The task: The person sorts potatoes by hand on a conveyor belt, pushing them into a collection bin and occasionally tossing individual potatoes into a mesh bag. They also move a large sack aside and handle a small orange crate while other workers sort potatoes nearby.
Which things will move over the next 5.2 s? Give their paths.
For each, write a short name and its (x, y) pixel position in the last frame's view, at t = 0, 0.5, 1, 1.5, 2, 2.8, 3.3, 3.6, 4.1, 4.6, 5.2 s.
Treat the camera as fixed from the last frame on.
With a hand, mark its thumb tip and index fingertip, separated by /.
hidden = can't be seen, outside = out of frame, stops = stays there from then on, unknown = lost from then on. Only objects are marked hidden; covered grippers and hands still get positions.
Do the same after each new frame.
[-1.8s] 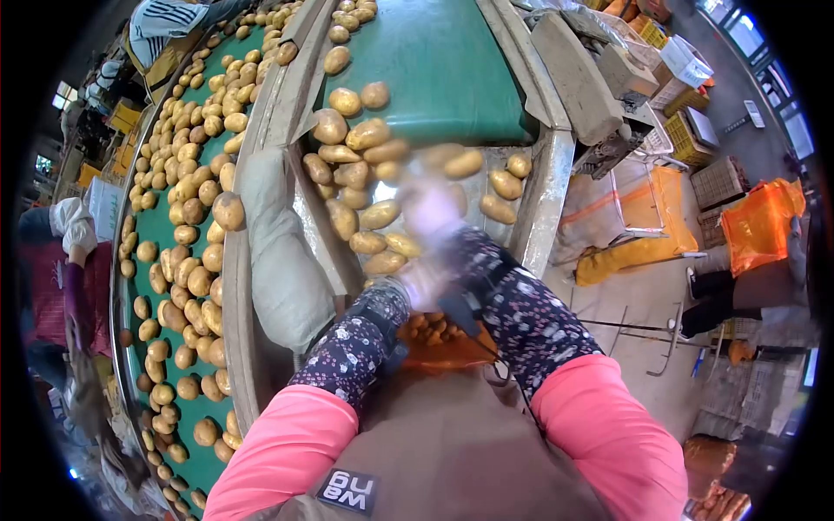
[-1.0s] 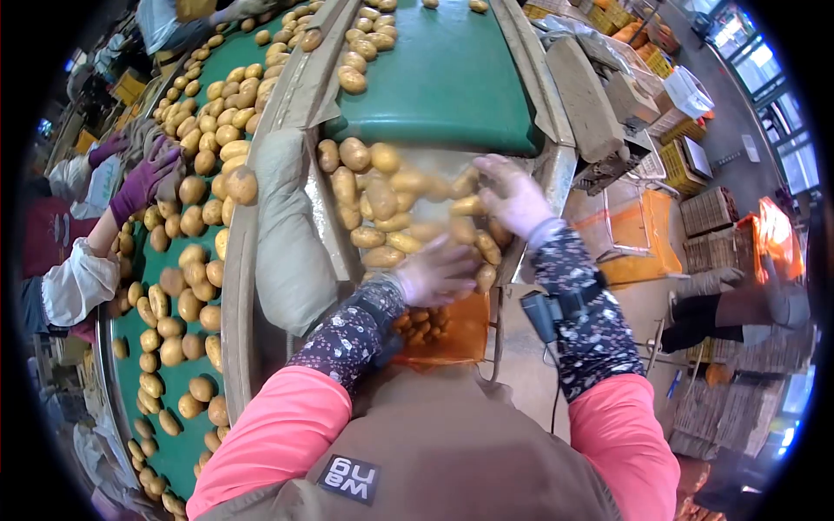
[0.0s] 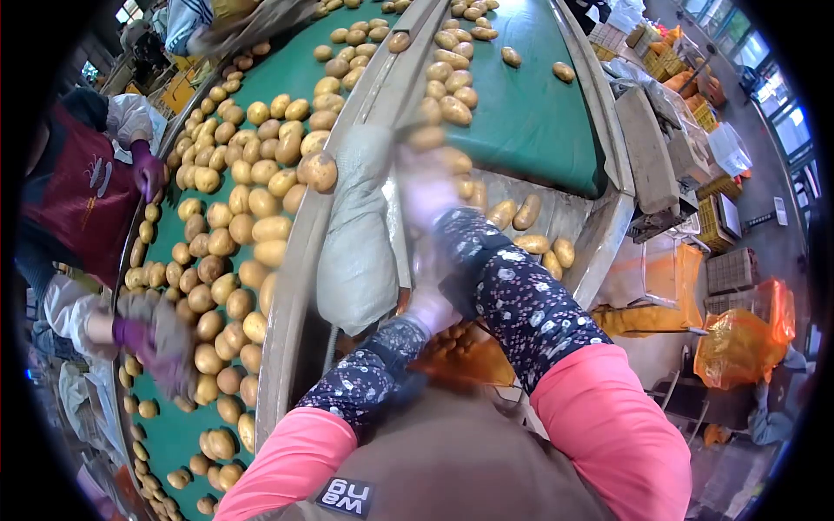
left hand: (474, 301)/(473, 259) (468, 289)/(469, 252) (475, 293)/(492, 270) (471, 242)/(475, 213) (470, 250)/(468, 224) (465, 314)/(492, 291) (469, 314)/(491, 288) (466, 268)/(458, 236) (452, 306)/(464, 282) (459, 290)/(461, 255) (462, 268)/(453, 235)
right hand: (409, 187)/(404, 175) (451, 196)/(453, 185) (505, 177)/(494, 170) (513, 208)/(520, 189) (482, 232)/(484, 215) (595, 237)/(625, 211) (582, 225)/(597, 192) (483, 276)/(487, 242) (480, 276)/(478, 251) (460, 246)/(461, 214) (476, 272)/(478, 243)

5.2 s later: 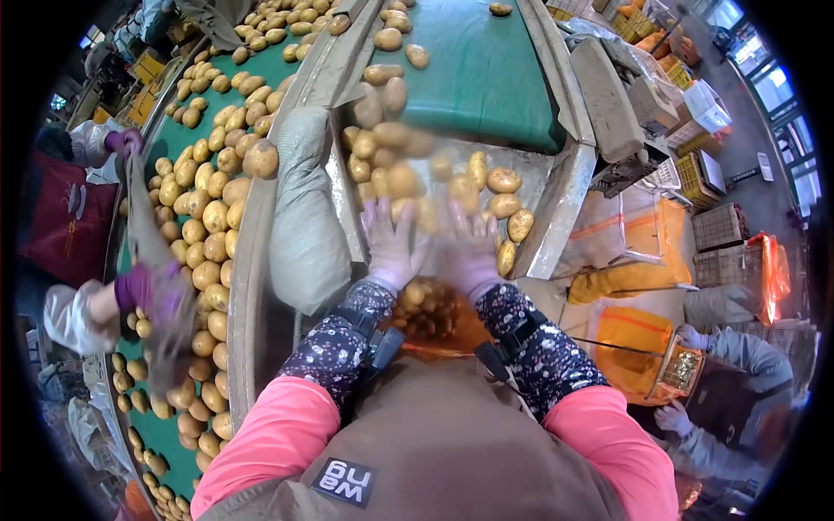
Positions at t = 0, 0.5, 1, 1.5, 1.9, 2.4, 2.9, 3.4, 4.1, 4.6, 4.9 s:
long tapered potato: (500, 9) (500, 9) (500, 9) (500, 9) (500, 9) (500, 9) (500, 9) (488, 190) (478, 180) (777, 227) (751, 217)
left hand: (428, 241)/(414, 205) (430, 264)/(428, 228) (436, 258)/(432, 217) (449, 288)/(462, 259) (442, 284)/(451, 246) (443, 232)/(438, 201) (453, 249)/(466, 213) (434, 283)/(452, 267) (441, 285)/(463, 268) (451, 284)/(468, 263) (453, 283)/(470, 261)
right hand: (445, 243)/(444, 211) (453, 230)/(467, 194) (437, 198)/(444, 167) (368, 175)/(357, 148) (408, 198)/(405, 180) (463, 215)/(476, 172) (461, 247)/(464, 218) (480, 206)/(488, 191) (465, 186)/(491, 155) (768, 236)/(806, 242) (737, 230)/(758, 220)

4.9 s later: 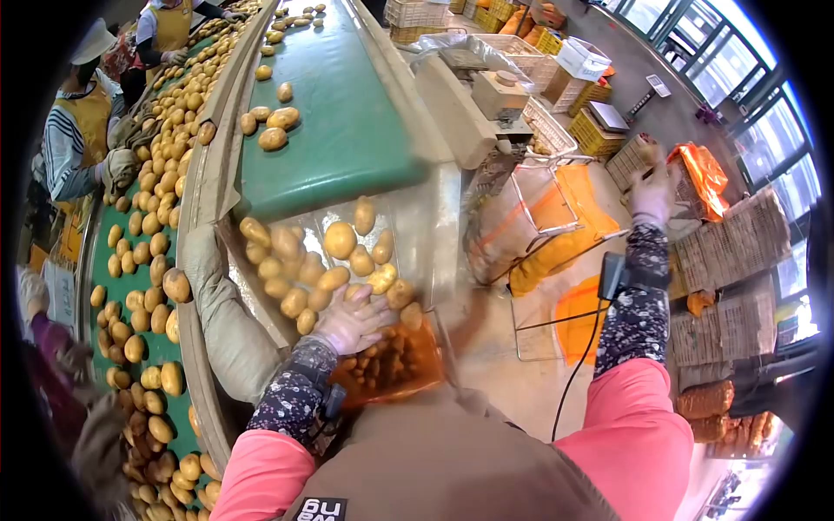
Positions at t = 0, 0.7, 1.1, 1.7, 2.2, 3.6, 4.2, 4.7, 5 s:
round yellow potato: hidden hidden hidden hidden (351, 261) (351, 259) (517, 271) (623, 183) hidden
left hand: (379, 338)/(387, 313) (348, 321)/(337, 289) (355, 331)/(344, 303) (344, 305)/(327, 274) (359, 329)/(373, 307) (382, 325)/(391, 310) (391, 314)/(403, 297) (393, 312)/(408, 295) (387, 317)/(399, 303)
right hand: (641, 169)/(659, 149) (374, 292)/(360, 268) (329, 266)/(322, 239) (350, 282)/(342, 253) (339, 264)/(344, 245) (350, 255)/(346, 240) (523, 253)/(514, 257) (627, 186)/(620, 180) (394, 256)/(391, 225)

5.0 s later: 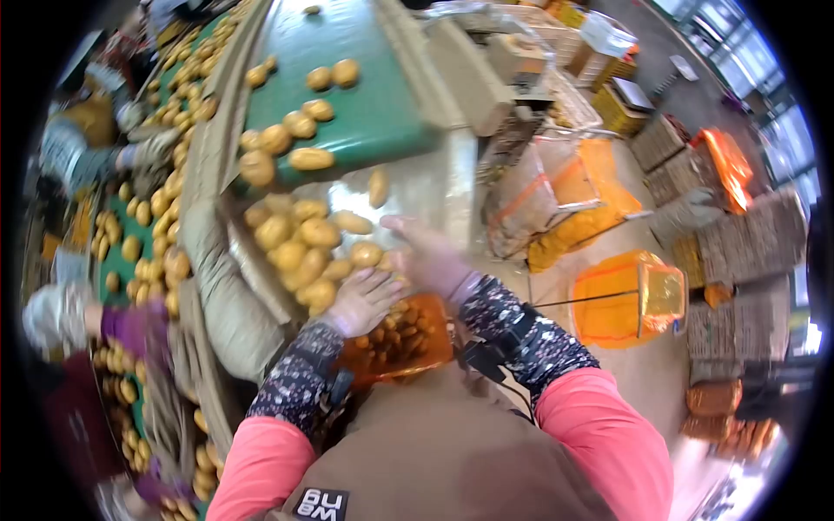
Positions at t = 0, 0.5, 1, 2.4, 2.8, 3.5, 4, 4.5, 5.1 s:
left hand: (386, 310)/(397, 296) (337, 320)/(329, 282) (329, 303)/(307, 273) (366, 332)/(360, 303) (376, 333)/(372, 307) (374, 318)/(378, 303) (380, 323)/(384, 288) (366, 297)/(334, 260) (365, 295)/(320, 261)
right hand: (388, 254)/(385, 222) (355, 287)/(353, 253) (345, 296)/(340, 258) (363, 289)/(355, 251) (368, 297)/(359, 268) (276, 287)/(273, 271) (362, 232)/(361, 211) (360, 271)/(343, 245) (350, 264)/(350, 238)

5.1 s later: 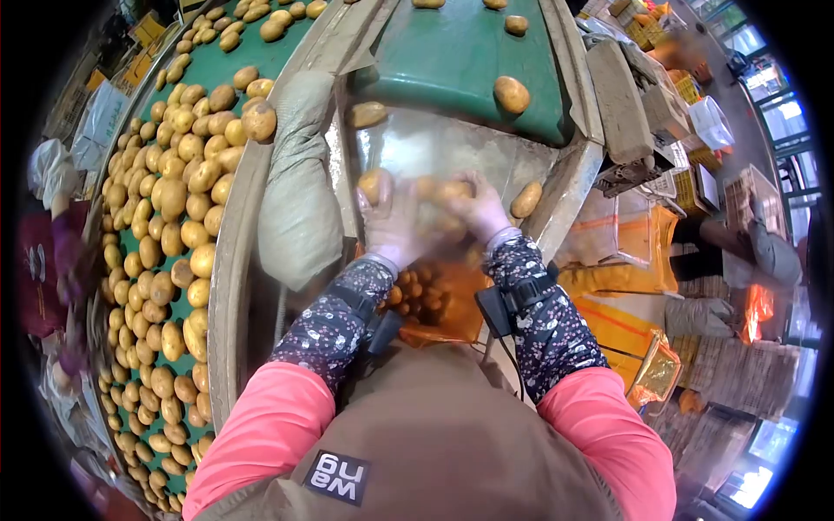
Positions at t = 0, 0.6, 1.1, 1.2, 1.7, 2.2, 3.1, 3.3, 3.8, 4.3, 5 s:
golden brown potato: (453, 194) (551, 166) hidden hidden hidden hidden hidden hidden hidden hidden hidden
left hand: (439, 237)/(409, 183) (437, 259)/(466, 240) (440, 264)/(469, 249) (435, 265)/(462, 250) (429, 252)/(441, 239) (413, 245)/(412, 221) (411, 244)/(406, 206) (407, 252)/(403, 210) stops
right hand: (444, 200)/(450, 176) (556, 172)/(555, 141) (577, 153)/(578, 119) (506, 164)/(500, 126) (355, 131)/(341, 114) (361, 171)/(347, 160) (427, 250)/(448, 206) (425, 253)/(446, 209) (428, 254)/(452, 211) (436, 260)/(451, 208) (440, 259)/(451, 210)

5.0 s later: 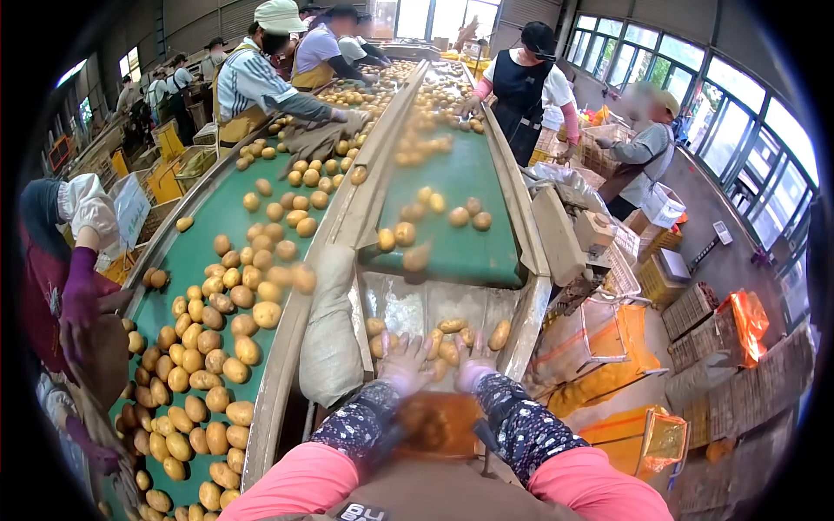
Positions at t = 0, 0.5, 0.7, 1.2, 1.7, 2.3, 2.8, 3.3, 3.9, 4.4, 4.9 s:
dark brown potato: hidden hidden hidden hidden hidden hidden (445, 238) (445, 238) (445, 238) (448, 273) (450, 300)
left hand: (432, 371)/(427, 338) (432, 371)/(427, 339) (431, 370)/(428, 342) (430, 378)/(438, 350) (433, 387)/(442, 368) (424, 392)/(442, 380) (431, 399)/(451, 382) (432, 399)/(443, 384) (433, 383)/(447, 362) (434, 378)/(447, 357) (431, 360)/(431, 332)
right hand: (457, 372)/(461, 335) (457, 374)/(459, 336) (456, 368)/(458, 329) (446, 374)/(447, 346) (440, 339)/(442, 326) (413, 348)/(424, 339) (429, 312)/(432, 301) (429, 321)/(436, 317) (581, 314)/(591, 293) (504, 321)/(497, 310) (451, 316)/(452, 302)

